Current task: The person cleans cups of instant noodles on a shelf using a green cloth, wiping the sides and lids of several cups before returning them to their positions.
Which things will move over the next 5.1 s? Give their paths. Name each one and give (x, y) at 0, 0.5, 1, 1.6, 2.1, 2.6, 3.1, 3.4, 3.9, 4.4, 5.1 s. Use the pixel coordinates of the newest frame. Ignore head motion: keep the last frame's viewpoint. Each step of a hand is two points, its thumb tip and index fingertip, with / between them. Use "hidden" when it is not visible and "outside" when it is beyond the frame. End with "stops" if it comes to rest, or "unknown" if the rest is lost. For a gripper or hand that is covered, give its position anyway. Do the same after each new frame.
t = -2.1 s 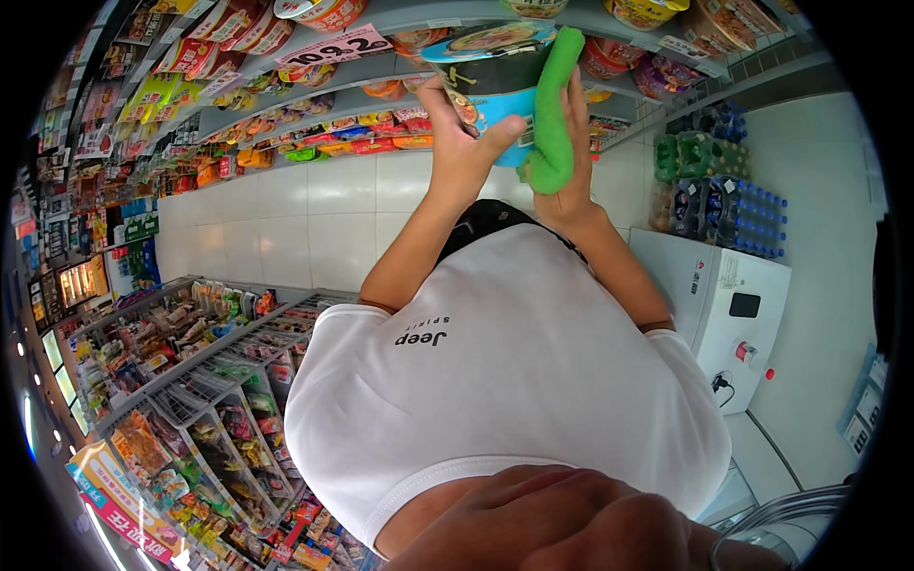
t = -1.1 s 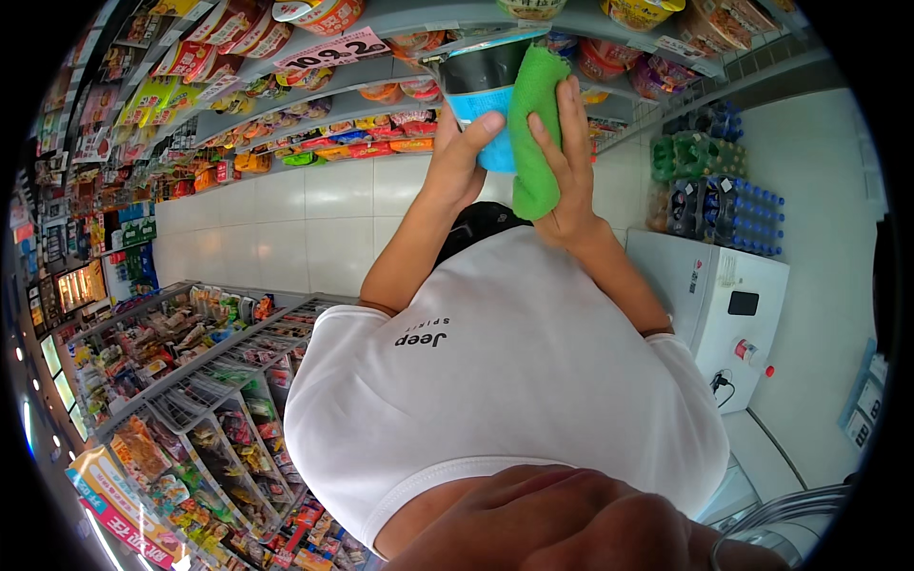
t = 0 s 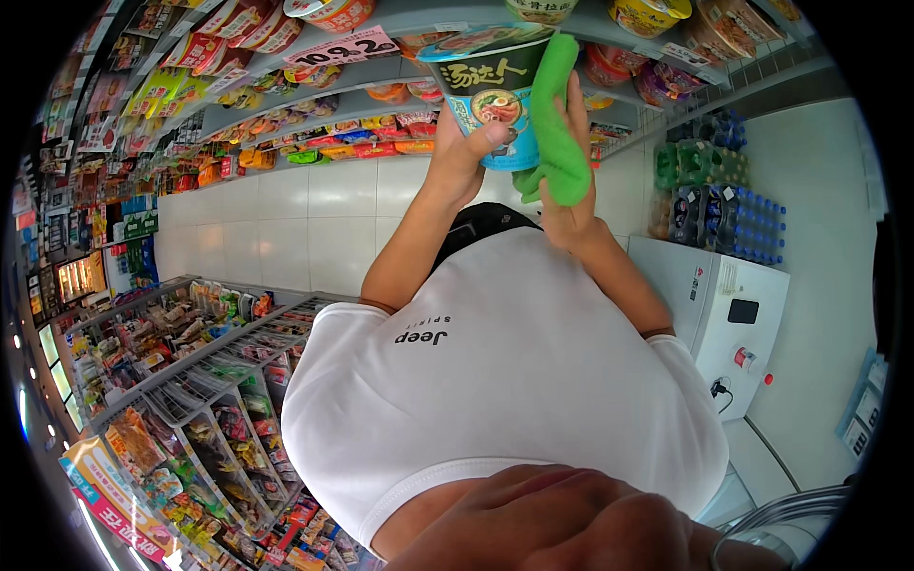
blue and black noodle cup: (490, 97) (502, 98) (489, 109) (497, 97) (524, 105) (487, 92) (518, 117) (523, 118) (381, 36) outside outside
green cloth: (557, 121) (579, 119) (558, 133) (569, 135) (584, 140) (558, 128) (552, 184) (563, 177) (557, 159) (566, 170) (568, 176)
left hand: (501, 128)/(496, 76) (487, 123)/(494, 90) (486, 129)/(482, 83) (464, 120)/(474, 80) (500, 134)/(487, 72) (506, 130)/(477, 77) (543, 163)/(519, 98) (538, 168)/(512, 94) (365, 73)/(361, 50) outside outside
right hand: (542, 168)/(553, 92) (563, 149)/(565, 88) (543, 179)/(554, 105) (564, 155)/(552, 117) (595, 143)/(568, 115) (550, 146)/(537, 121) (587, 117)/(545, 100) (600, 123)/(561, 103) (610, 140)/(577, 129) (621, 150)/(585, 136) (619, 158)/(590, 147)

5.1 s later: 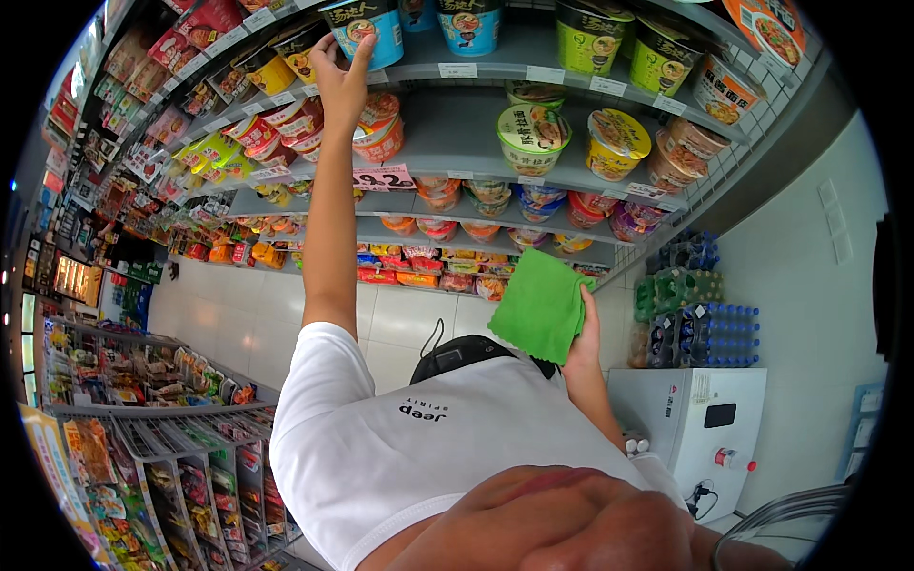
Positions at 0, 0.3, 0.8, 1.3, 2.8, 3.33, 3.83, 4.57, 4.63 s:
blue and black noodle cup: (366, 29) (383, 27) (378, 34) (399, 25) (406, 31) stops
green cloth: (541, 305) (542, 307) (540, 307) (542, 307) (525, 299) (534, 296) (548, 350) (560, 407) (558, 416)
left hand: (372, 42)/(336, 36) (387, 38)/(348, 28) (394, 49)/(344, 38) (404, 32)/(355, 26) (444, 393)/(447, 402) (443, 385)/(445, 394) (441, 385)/(441, 394) (432, 388)/(428, 394) (428, 391)/(423, 396)
right hand: (584, 288)/(561, 280) (585, 288)/(560, 281) (583, 288)/(557, 280) (581, 286)/(556, 279) (558, 273)/(534, 272) (556, 274)/(539, 275) (579, 405)/(586, 411) (561, 389)/(569, 390) (557, 410)/(566, 412)

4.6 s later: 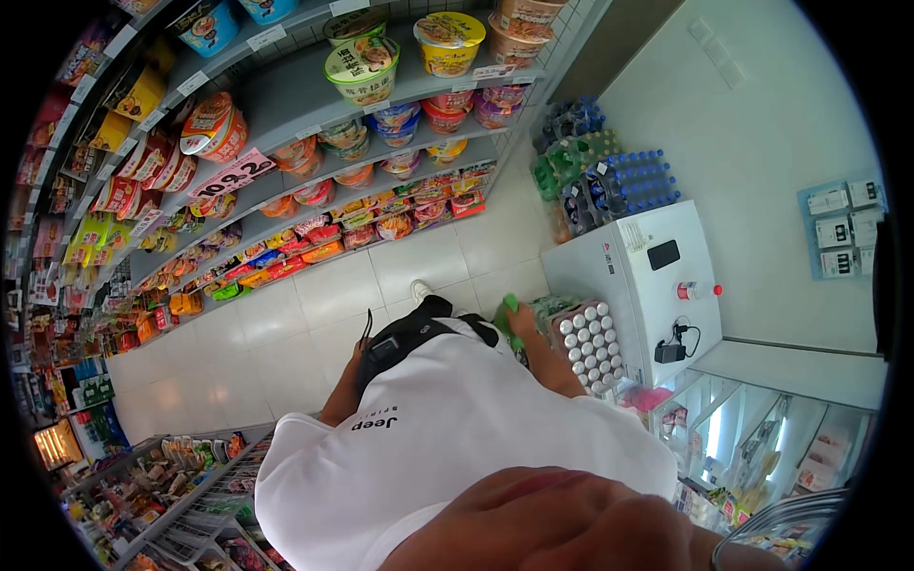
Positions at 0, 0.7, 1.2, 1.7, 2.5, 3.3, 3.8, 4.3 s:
green cloth: (506, 314) (472, 325) (425, 308) (431, 287) hidden (421, 243) (293, 161) (277, 159)
yellow and black noodle cup: (136, 90) (136, 90) (136, 90) (136, 90) (136, 90) (141, 153) (185, 186) (176, 206)
left hand: (377, 348)/(376, 355) (342, 368)/(342, 373) (329, 381)/(329, 380) (264, 309)/(270, 310) (144, 101)/(97, 118) (142, 177)/(126, 167) (157, 218)/(189, 176) (176, 232)/(174, 202)
right hand: (502, 309)/(512, 307) (466, 321)/(476, 316) (417, 305)/(428, 298) (428, 290)/(433, 293) unknown

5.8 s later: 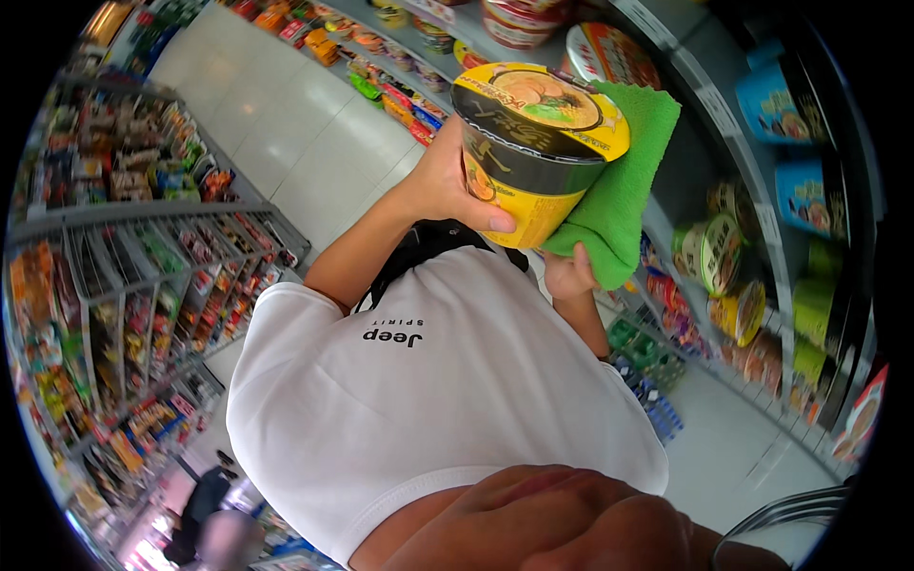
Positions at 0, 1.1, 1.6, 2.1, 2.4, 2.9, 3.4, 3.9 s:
green cloth: (624, 186) (625, 277) (600, 247) (621, 256) (670, 297) (617, 242) (584, 283) (630, 301)
yellow and black noodle cup: (534, 154) (622, 192) (578, 138) (572, 106) (592, 138) (612, 124) (560, 186) (546, 244)
left hand: (507, 229)/(512, 102) (605, 185)/(620, 142) (547, 191)/(561, 122) (535, 148)/(568, 121) (539, 163)/(603, 143) (594, 159)/(640, 139) (526, 218)/(589, 198) (522, 277)/(584, 257)
right hand: (544, 237)/(568, 201) (589, 265)/(637, 237) (556, 289)/(601, 254) (556, 308)/(610, 268) (620, 328)/(689, 287) (640, 267)/(644, 217) (586, 307)/(599, 269) (582, 318)/(629, 282)

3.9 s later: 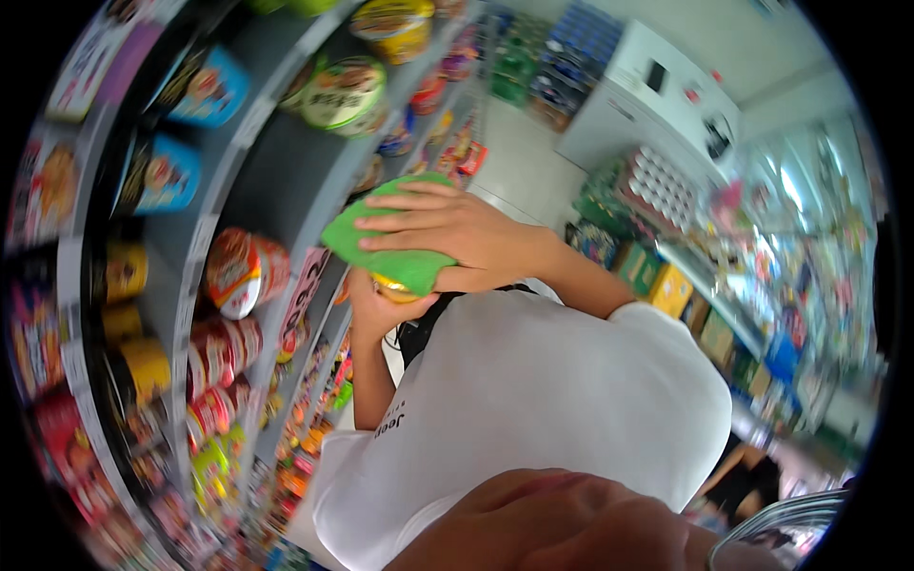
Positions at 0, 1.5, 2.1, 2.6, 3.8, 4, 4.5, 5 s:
green cloth: (393, 236) (433, 266) (415, 287) (409, 299) (389, 244) (428, 263) (482, 224) (505, 142)
yellow and black noodle cup: (396, 285) (179, 307) (152, 268) (150, 282) (134, 309) stops
left hand: (432, 297)/(397, 243) (170, 362)/(139, 350) (134, 304)/(100, 313) (139, 298)/(91, 337) (366, 274)/(327, 247) (424, 266)/(409, 220) (477, 229)/(486, 212) (490, 133)/(482, 108)
right hand: (424, 278)/(372, 250) (451, 256)/(417, 259) (431, 280)/(402, 278) (427, 292)/(399, 292) (407, 252)/(390, 236) (424, 263)/(405, 250) (494, 227)/(487, 202) (511, 124)/(504, 97)

